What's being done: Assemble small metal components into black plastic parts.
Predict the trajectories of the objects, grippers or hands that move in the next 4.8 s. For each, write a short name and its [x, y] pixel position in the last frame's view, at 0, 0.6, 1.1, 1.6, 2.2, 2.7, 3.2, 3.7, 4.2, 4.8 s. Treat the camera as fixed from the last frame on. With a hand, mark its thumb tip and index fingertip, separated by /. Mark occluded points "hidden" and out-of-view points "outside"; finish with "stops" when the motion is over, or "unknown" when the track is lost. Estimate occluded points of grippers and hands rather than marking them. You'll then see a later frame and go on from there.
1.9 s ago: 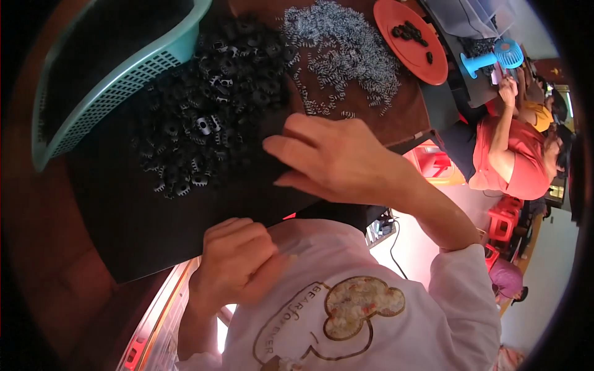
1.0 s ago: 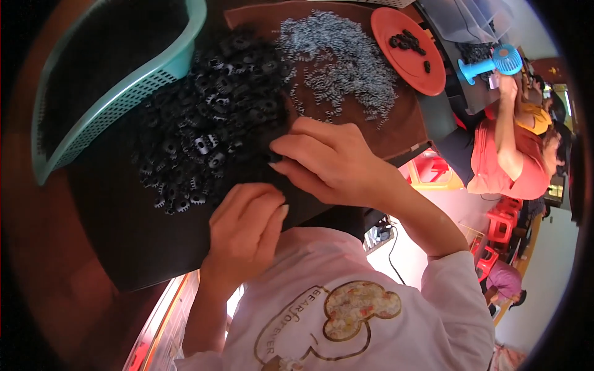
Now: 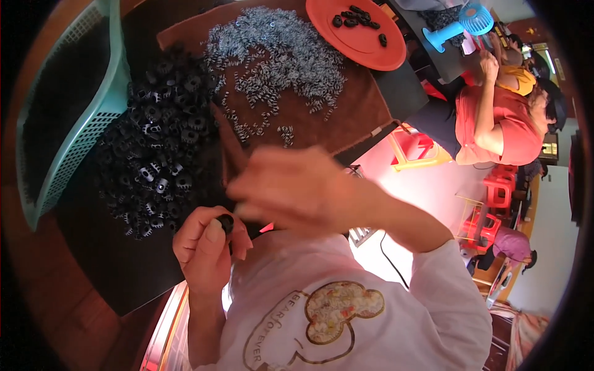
black plastic cord-lock housing: [225, 224] [228, 220] [231, 223] [207, 236] [181, 250] [195, 236] [194, 232] [196, 226] [200, 227] [210, 224]
small metal spring: hidden hidden hidden hidden [181, 249] [197, 234] [197, 230] [198, 224] hidden hidden
black plastic plunger: hidden hidden hidden hidden hidden hidden [218, 181] [209, 200] [200, 222] hidden
left hand: [213, 226]/[227, 214] [220, 221]/[235, 219] [219, 228]/[236, 216] [209, 225]/[226, 214] [162, 252]/[191, 244] [177, 240]/[200, 230] [178, 236]/[198, 225] [177, 228]/[199, 220] [181, 229]/[201, 217] [195, 224]/[211, 220]
right hand: [256, 201]/[243, 183] [282, 121]/[285, 116] [245, 213]/[231, 210] [256, 238]/[233, 213] [246, 190]/[226, 182] [227, 190]/[226, 182] [232, 186]/[214, 179] [221, 205]/[204, 202] [212, 219]/[211, 219] [224, 220]/[216, 221]

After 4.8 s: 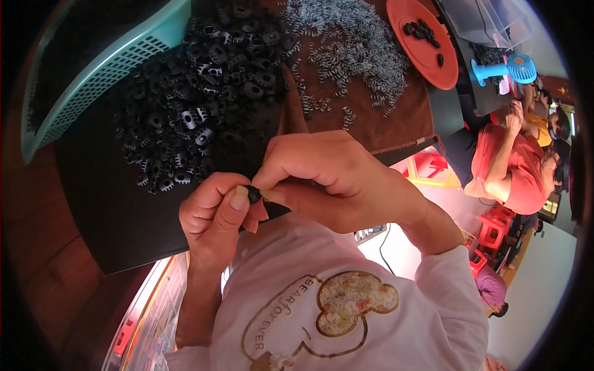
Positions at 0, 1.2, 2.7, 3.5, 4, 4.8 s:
right hand: [275, 192]/[269, 192] [283, 196]/[267, 185] [280, 191]/[268, 184] [274, 190]/[274, 188] [278, 193]/[282, 192] [269, 189]/[268, 194]

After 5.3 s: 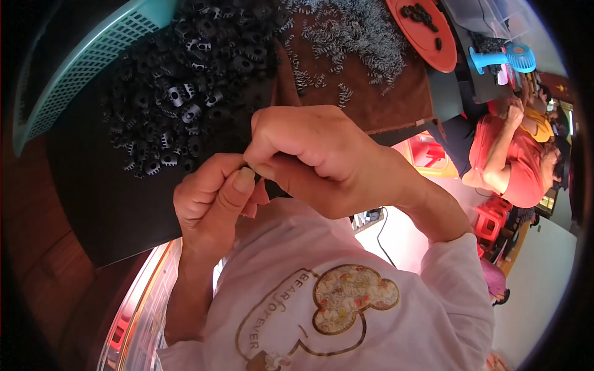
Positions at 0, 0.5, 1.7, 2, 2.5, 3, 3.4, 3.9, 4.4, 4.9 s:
black plastic cord-lock housing: hidden hidden hidden hidden [216, 117] [248, 112] [230, 163] [234, 166] [244, 165] [240, 168]
left hand: [247, 172]/[262, 170] [234, 166]/[253, 159] [230, 178]/[253, 171] [252, 192]/[266, 192] [274, 199]/[273, 201] [262, 188]/[268, 188] [217, 172]/[239, 148] [220, 169]/[243, 159] [231, 170]/[246, 161] [226, 170]/[244, 165]
right hand: [267, 163]/[279, 162] [252, 183]/[268, 159] [422, 40]/[427, 24] [364, 72]/[362, 52] [247, 126]/[238, 110] [262, 125]/[260, 108] [260, 185]/[245, 155] [366, 83]/[358, 71] [352, 88]/[355, 81] [345, 80]/[344, 73]

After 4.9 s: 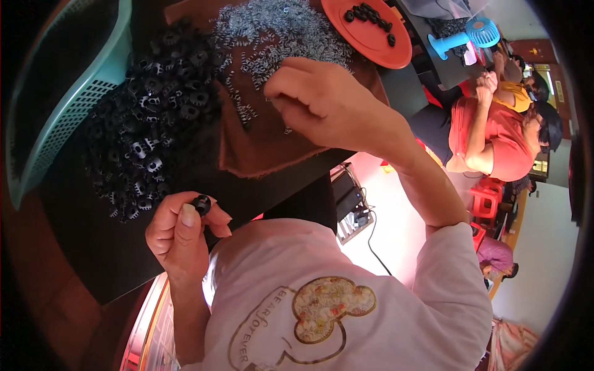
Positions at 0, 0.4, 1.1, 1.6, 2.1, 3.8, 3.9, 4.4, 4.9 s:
black plastic cord-lock housing: [200, 205] [202, 205] [197, 203] [199, 208] [200, 214] [187, 203] [191, 200] [195, 201] [203, 206]
small metal spring: hidden hidden hidden [203, 202] hidden [189, 201] [194, 198] [199, 197] hidden
black plastic plunger: hidden hidden hidden hidden hidden [208, 155] [209, 160] [199, 189] [206, 203]
left hand: [187, 210]/[206, 202] [186, 210]/[205, 202] [181, 208]/[203, 197] [176, 208]/[201, 199] [178, 211]/[203, 200] [166, 204]/[188, 195] [168, 201]/[189, 193] [173, 201]/[194, 192] [185, 202]/[203, 200]
right hand: [285, 106]/[284, 98] [280, 90]/[274, 83] [272, 106]/[275, 98] [223, 191]/[226, 191] [207, 207]/[211, 199] [221, 163]/[213, 152] [216, 171]/[213, 160] [213, 187]/[210, 183] [220, 201]/[228, 201]

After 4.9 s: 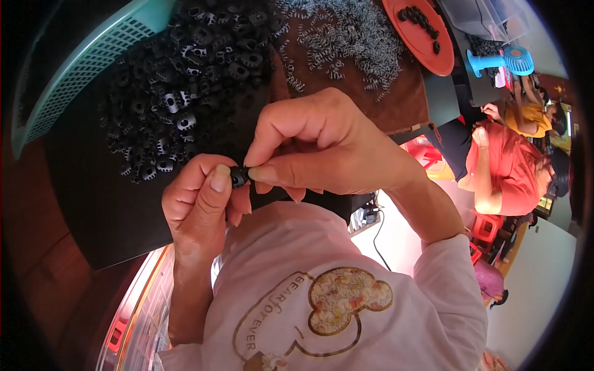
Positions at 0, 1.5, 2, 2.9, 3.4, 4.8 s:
black plastic cord-lock housing: [238, 176] [248, 168] [255, 178] hidden hidden hidden
black plastic cord-lock housing: hidden hidden hidden hidden [188, 111] [224, 187]
left hand: [218, 168]/[237, 169] [229, 165]/[245, 165] [241, 172]/[256, 172] [267, 202]/[269, 206] [269, 200]/[266, 207] [207, 182]/[225, 183]
right hand: [264, 172]/[272, 174] [260, 192]/[257, 147] [265, 185]/[280, 161] [282, 114]/[271, 101] [221, 123]/[221, 113] [359, 105]/[354, 95]

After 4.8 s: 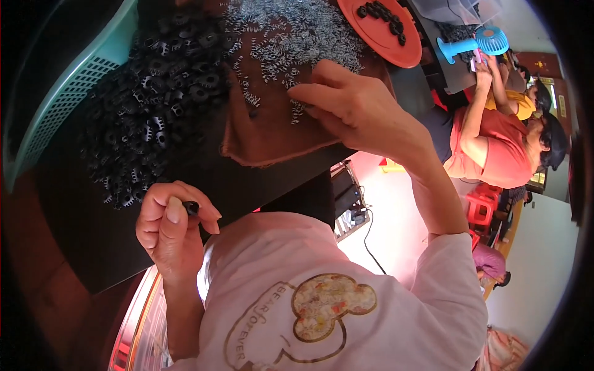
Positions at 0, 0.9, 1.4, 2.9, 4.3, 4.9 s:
black plastic cord-lock housing: [189, 208] [196, 207] [196, 207] [193, 207] [172, 194] [164, 216]
small metal spring: hidden hidden hidden hidden [173, 194] [167, 217]
left hand: [172, 205]/[191, 203] [179, 203]/[198, 201] [180, 203]/[198, 201] [177, 208]/[197, 200] [143, 190]/[176, 185] [135, 214]/[175, 210]
right hand: [319, 111]/[311, 102] [307, 93]/[292, 84] [303, 91]/[298, 83] [272, 84]/[276, 77] [199, 197]/[155, 171] [243, 136]/[235, 130]

